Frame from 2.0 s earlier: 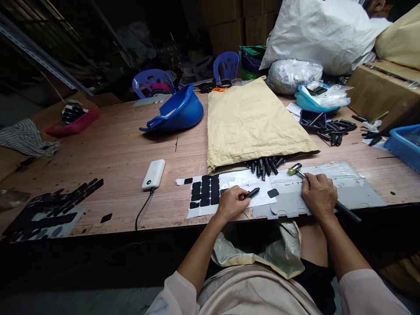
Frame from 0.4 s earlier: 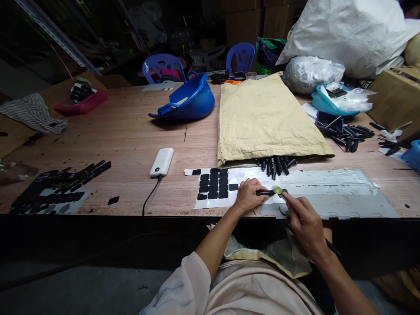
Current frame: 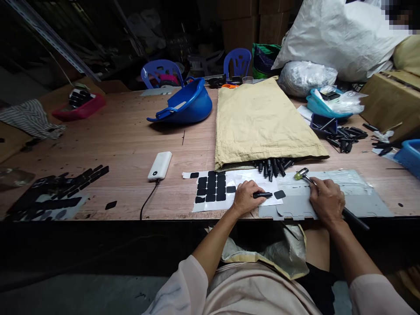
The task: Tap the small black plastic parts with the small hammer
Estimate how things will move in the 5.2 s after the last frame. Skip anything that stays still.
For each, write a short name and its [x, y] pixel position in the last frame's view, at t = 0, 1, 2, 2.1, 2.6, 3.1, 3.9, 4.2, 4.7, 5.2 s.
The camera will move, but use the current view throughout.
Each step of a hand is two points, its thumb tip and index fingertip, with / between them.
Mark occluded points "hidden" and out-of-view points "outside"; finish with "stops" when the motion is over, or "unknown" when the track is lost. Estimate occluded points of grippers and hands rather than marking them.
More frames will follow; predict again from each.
small hammer with yellow-green face: [313, 184] [310, 184] [310, 182] [310, 183] [310, 183] [310, 184] [310, 184] [310, 186] [281, 203] [285, 203]
left hand: [263, 198]/[265, 193] [276, 172]/[272, 170] [258, 203]/[265, 189] [259, 201]/[265, 189] [269, 193]/[268, 187] [262, 188]/[254, 184] [256, 193]/[260, 192] [257, 197]/[261, 193] [258, 198]/[263, 195] [258, 198]/[263, 197]
right hand: [313, 183]/[310, 179] [310, 184]/[308, 180] [311, 184]/[310, 181] [311, 184]/[310, 181] [310, 184]/[310, 181] [310, 184]/[310, 182] [311, 184]/[309, 181] [311, 185]/[309, 183] [283, 203]/[276, 191] [287, 205]/[277, 191]

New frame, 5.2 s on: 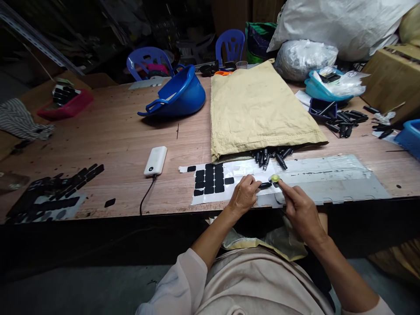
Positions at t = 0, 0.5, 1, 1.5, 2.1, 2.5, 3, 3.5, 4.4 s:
small hammer with yellow-green face: [283, 192] [293, 187] [296, 195] [300, 194] [284, 195] [275, 195] [296, 185] [319, 170] [320, 169]
left hand: [257, 187]/[262, 187] [256, 187]/[260, 188] [256, 185]/[259, 188] [255, 182]/[260, 182] [263, 187]/[263, 182] [264, 186]/[263, 183] [263, 186]/[263, 183] [256, 176]/[258, 188] [278, 218]/[273, 213]
right hand: [285, 193]/[275, 180] [290, 191]/[282, 178] [295, 195]/[288, 184] [298, 195]/[291, 184] [281, 196]/[277, 184] [277, 196]/[268, 184] [294, 187]/[289, 174] [317, 171]/[315, 164] [317, 170]/[315, 163]

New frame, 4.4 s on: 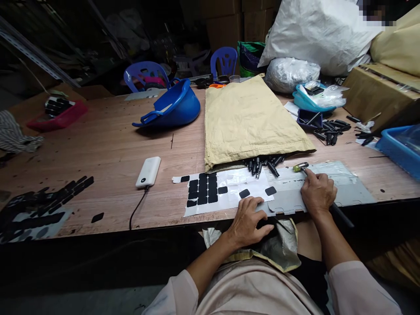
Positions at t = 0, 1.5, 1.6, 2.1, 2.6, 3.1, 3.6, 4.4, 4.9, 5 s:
small hammer with yellow-green face: [310, 176] [308, 179] [296, 188] [277, 200] [276, 200] [310, 177] stops
black plastic tube part: hidden [256, 193] [255, 193] [256, 192] [256, 192] [257, 194] [268, 220] hidden hidden hidden
left hand: [272, 227]/[267, 221] [257, 197]/[257, 193] [258, 197]/[257, 191] [257, 195]/[258, 191] [256, 195]/[259, 191] [259, 198]/[258, 192] [267, 223]/[268, 217] [263, 162]/[257, 165] stops
right hand: [308, 176]/[306, 170] [305, 181]/[303, 170] [294, 190]/[290, 178] [276, 202]/[269, 189] [276, 202]/[268, 190] [310, 178]/[307, 170] stops

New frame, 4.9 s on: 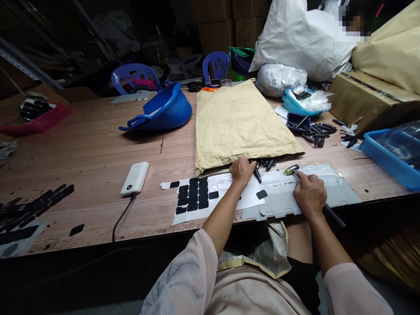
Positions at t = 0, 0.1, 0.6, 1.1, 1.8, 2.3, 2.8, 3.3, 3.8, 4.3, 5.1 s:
small hammer with yellow-green face: [301, 179] [300, 179] [301, 179] [298, 179] [263, 201] [288, 184] [303, 177] stops
black plastic tube part: hidden hidden [248, 196] [249, 195] [249, 195] [249, 196] [249, 197] [249, 194] [265, 235] hidden hidden
left hand: [254, 162]/[250, 168] [253, 162]/[250, 169] [248, 200]/[246, 197] [249, 200]/[249, 195] [249, 200]/[249, 196] [248, 200]/[249, 195] [245, 202]/[249, 195] [250, 198]/[249, 194] [263, 238]/[266, 234] [253, 248]/[253, 241] [260, 182]/[256, 184]
right hand: [299, 179]/[297, 172] [299, 179]/[297, 172] [300, 179]/[298, 172] [296, 180]/[294, 170] [265, 202]/[256, 191] [287, 186]/[282, 175] [301, 178]/[300, 171] stops

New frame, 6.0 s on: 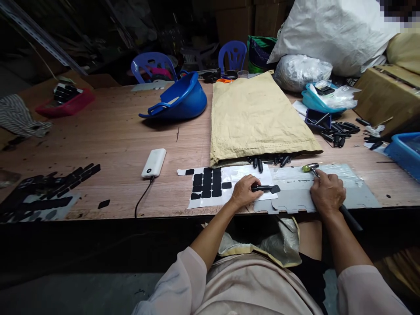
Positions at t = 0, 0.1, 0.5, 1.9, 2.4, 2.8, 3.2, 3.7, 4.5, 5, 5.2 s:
small hammer with yellow-green face: [318, 177] [318, 178] [282, 194] [283, 196] [308, 181] [311, 178] [311, 178] [311, 179] [311, 179] [313, 178] [285, 192]
black plastic tube part: [261, 188] [262, 189] [262, 189] [264, 191] [262, 191] [262, 191] [272, 227] hidden hidden hidden hidden
black plastic tube part: [255, 163] [255, 163] [255, 163] [255, 163] [255, 163] [255, 163] [255, 163] [255, 163] [258, 182] [261, 190] [262, 190]
left hand: [260, 192]/[260, 188] [260, 192]/[260, 187] [262, 193]/[262, 189] [264, 195]/[262, 191] [260, 195]/[262, 190] [260, 195]/[261, 191] [268, 231]/[270, 227] [267, 208]/[267, 206] [255, 187]/[253, 186] [260, 193]/[259, 189] [261, 193]/[259, 189]
right hand: [317, 177]/[316, 171] [316, 178]/[315, 170] [280, 194]/[275, 184] [281, 198]/[275, 186] [307, 181]/[304, 173] [310, 178]/[308, 171] [309, 181]/[308, 171] [309, 180]/[308, 172] [308, 181]/[308, 172] [311, 179]/[308, 169] [285, 192]/[278, 182]

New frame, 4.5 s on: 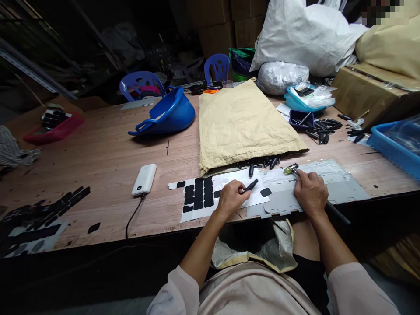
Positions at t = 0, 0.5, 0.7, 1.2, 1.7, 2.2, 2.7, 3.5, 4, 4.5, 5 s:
small hammer with yellow-green face: [301, 178] [300, 176] [274, 194] [270, 200] [287, 187] [299, 179] [300, 179] [298, 179] [299, 178] [269, 199] [270, 199]
black plastic tube part: [249, 187] [253, 194] [253, 194] [253, 194] [254, 193] [255, 189] [266, 235] hidden hidden hidden hidden
black plastic tube part: [251, 170] [251, 170] [251, 170] [251, 170] [251, 170] [251, 170] [251, 170] [252, 174] [252, 194] stops
left hand: [246, 192]/[245, 191] [252, 198]/[251, 194] [253, 198]/[251, 194] [254, 198]/[252, 194] [253, 196]/[252, 194] [247, 187]/[247, 197] [261, 239]/[259, 241] [250, 178]/[250, 178] [251, 197]/[251, 192] stops
right hand: [298, 180]/[297, 171] [298, 178]/[296, 169] [274, 194]/[267, 185] [271, 203]/[262, 190] [287, 189]/[282, 178] [297, 179]/[295, 172] [298, 181]/[296, 172] [297, 181]/[295, 172] [298, 179]/[295, 173] [270, 200]/[261, 190] [270, 200]/[262, 188]

